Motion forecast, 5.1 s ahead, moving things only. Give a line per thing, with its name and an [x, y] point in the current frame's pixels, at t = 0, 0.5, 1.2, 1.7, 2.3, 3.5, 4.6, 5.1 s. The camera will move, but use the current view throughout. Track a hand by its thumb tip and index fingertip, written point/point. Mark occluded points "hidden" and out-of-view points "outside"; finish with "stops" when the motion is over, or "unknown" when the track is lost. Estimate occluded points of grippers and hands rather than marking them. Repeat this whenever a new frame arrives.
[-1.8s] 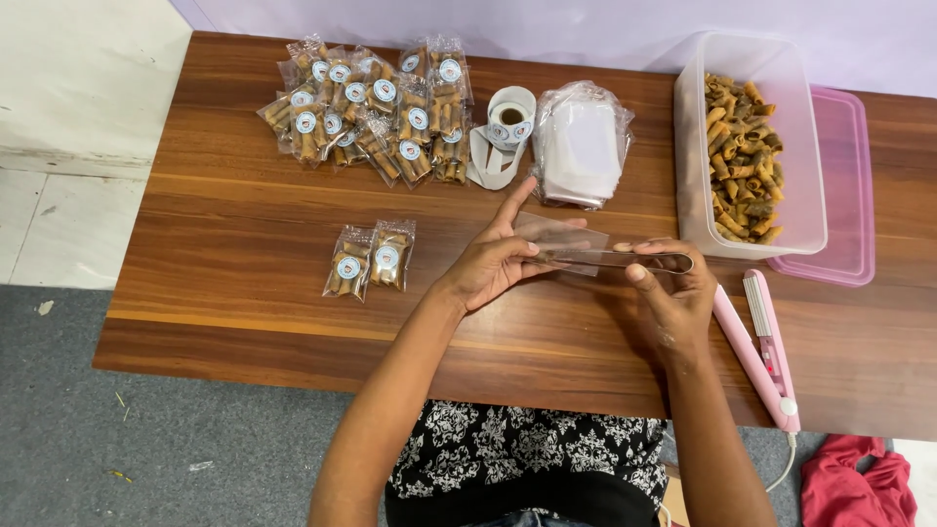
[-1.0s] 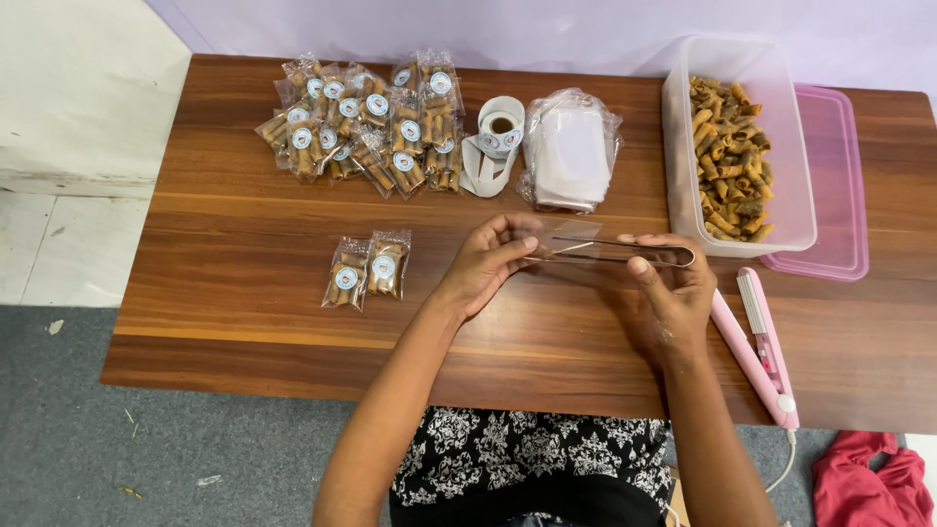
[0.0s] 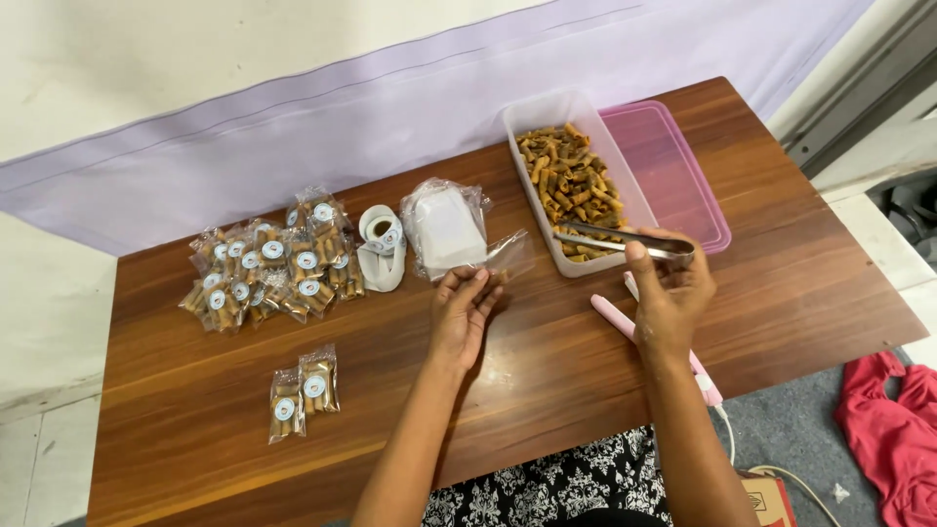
metal tongs: [624, 240] [627, 236] [633, 222] [642, 221] [523, 275] [500, 300] [488, 309] [498, 303]
small clear plastic bag: [495, 259] [531, 252] [526, 261] [506, 261] [422, 298] [449, 312] stops
small golden snack roll: hidden hidden hidden [579, 208] [457, 276] [448, 309] [432, 319] [435, 314]
left hand: [483, 273]/[478, 270] [517, 266]/[510, 265] [511, 271]/[504, 268] [485, 263]/[487, 262] [391, 296]/[397, 294] [414, 304]/[423, 302] stops
right hand: [626, 249]/[644, 237] [607, 237]/[621, 224] [622, 221]/[639, 216] [648, 218]/[665, 213] [537, 271]/[550, 262] [506, 296]/[517, 285] [497, 308]/[510, 295] [507, 298]/[521, 289]

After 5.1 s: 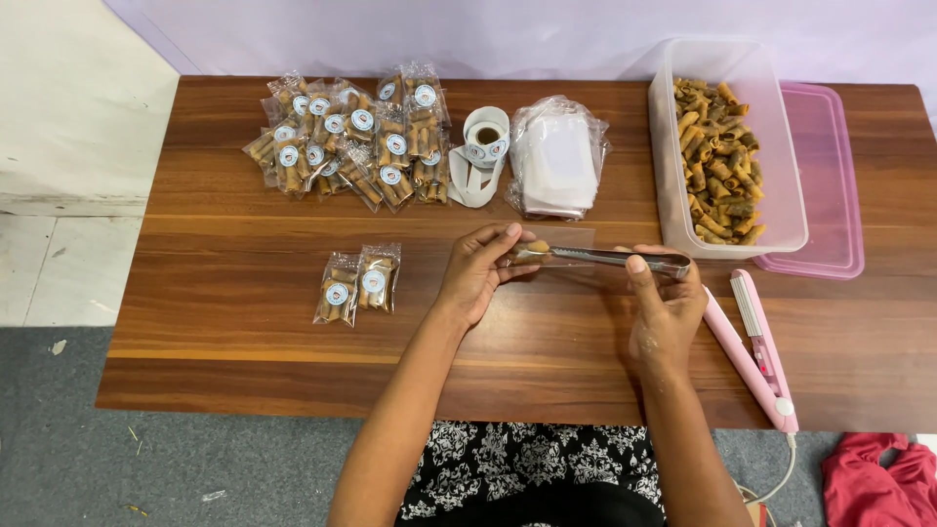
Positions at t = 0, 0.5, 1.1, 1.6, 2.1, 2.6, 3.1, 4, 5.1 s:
metal tongs: [615, 258] [608, 259] [605, 265] [607, 260] [617, 262] [613, 263] [626, 263] [619, 265] [618, 277]
right hand: [631, 256]/[647, 251] [624, 260]/[638, 253] [616, 268]/[634, 258] [630, 261]/[637, 257] [633, 256]/[649, 252] [634, 260]/[644, 258] [649, 265]/[664, 259] [631, 269]/[650, 262] [624, 282]/[646, 270]

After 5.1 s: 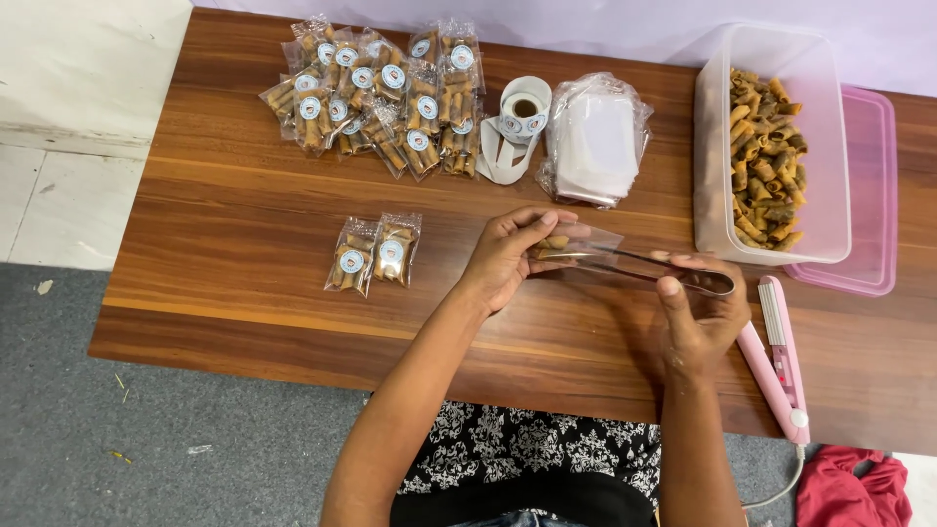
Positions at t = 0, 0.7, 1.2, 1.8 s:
metal tongs: [656, 271] [634, 267] [644, 263] [662, 255]
small clear plastic bag: [578, 246] [584, 246] [588, 235] [590, 229]
small golden snack roll: [556, 242] [571, 234] [573, 230] [575, 227]

